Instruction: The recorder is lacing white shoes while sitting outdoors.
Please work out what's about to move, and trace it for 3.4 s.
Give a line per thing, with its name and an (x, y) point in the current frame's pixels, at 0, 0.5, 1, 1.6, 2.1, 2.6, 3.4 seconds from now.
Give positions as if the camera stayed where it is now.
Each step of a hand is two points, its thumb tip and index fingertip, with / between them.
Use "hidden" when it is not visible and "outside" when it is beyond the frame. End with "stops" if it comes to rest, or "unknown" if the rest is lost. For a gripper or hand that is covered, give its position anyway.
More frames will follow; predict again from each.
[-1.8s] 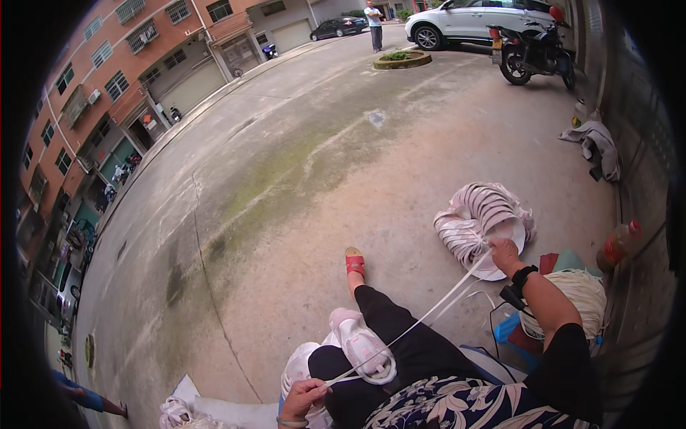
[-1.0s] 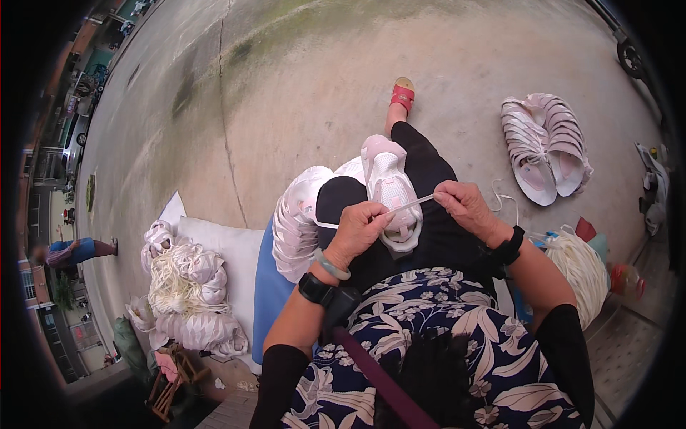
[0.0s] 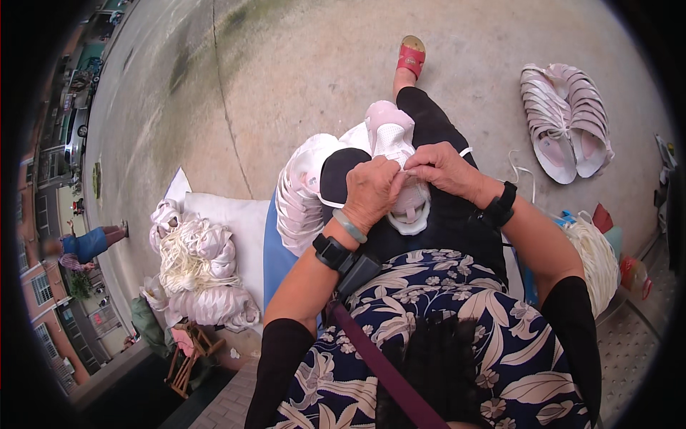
white shoelace: (404, 171) (399, 154) (397, 153) (392, 154) stops
left hand: (400, 174)/(395, 169) (394, 159)/(387, 158) (392, 158)/(384, 156) (389, 161)/(382, 156) (386, 162)/(382, 156) (385, 156)/(379, 156) (355, 183)/(349, 158)
right hand: (413, 173)/(410, 168) (414, 154)/(411, 152) (412, 153)/(410, 152) (405, 156)/(403, 153) (401, 152)/(402, 151) (404, 158)/(405, 155) (428, 155)/(432, 155)

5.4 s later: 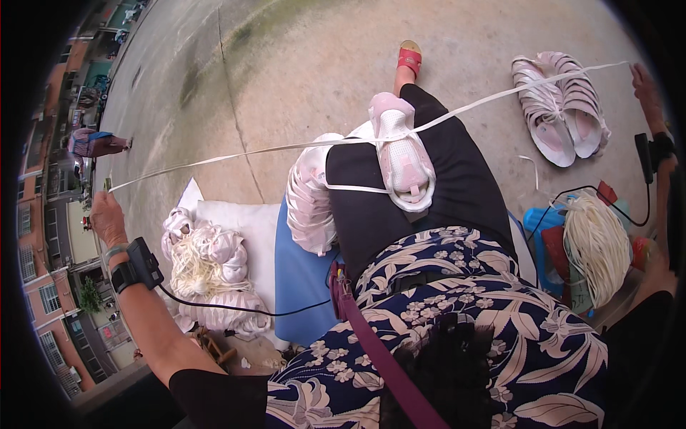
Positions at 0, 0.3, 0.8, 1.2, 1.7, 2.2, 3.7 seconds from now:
white shoelace: (394, 135) (390, 139) (392, 143) (392, 143) (392, 143) (389, 143) (380, 142)
left hand: (108, 199)/(108, 201) (290, 199)/(290, 207) (392, 166)/(393, 160) (393, 165)/(394, 159) (395, 165)/(394, 160) (379, 158)/(378, 154) (373, 145)/(370, 152)

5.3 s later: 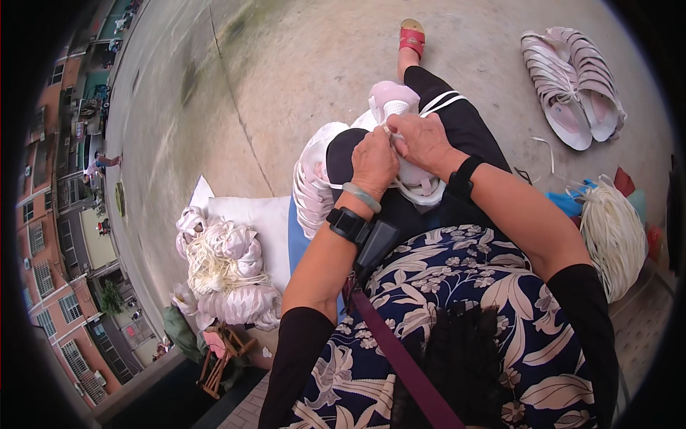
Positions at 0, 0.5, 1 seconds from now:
white shoelace: (390, 130) (428, 108) (425, 103)

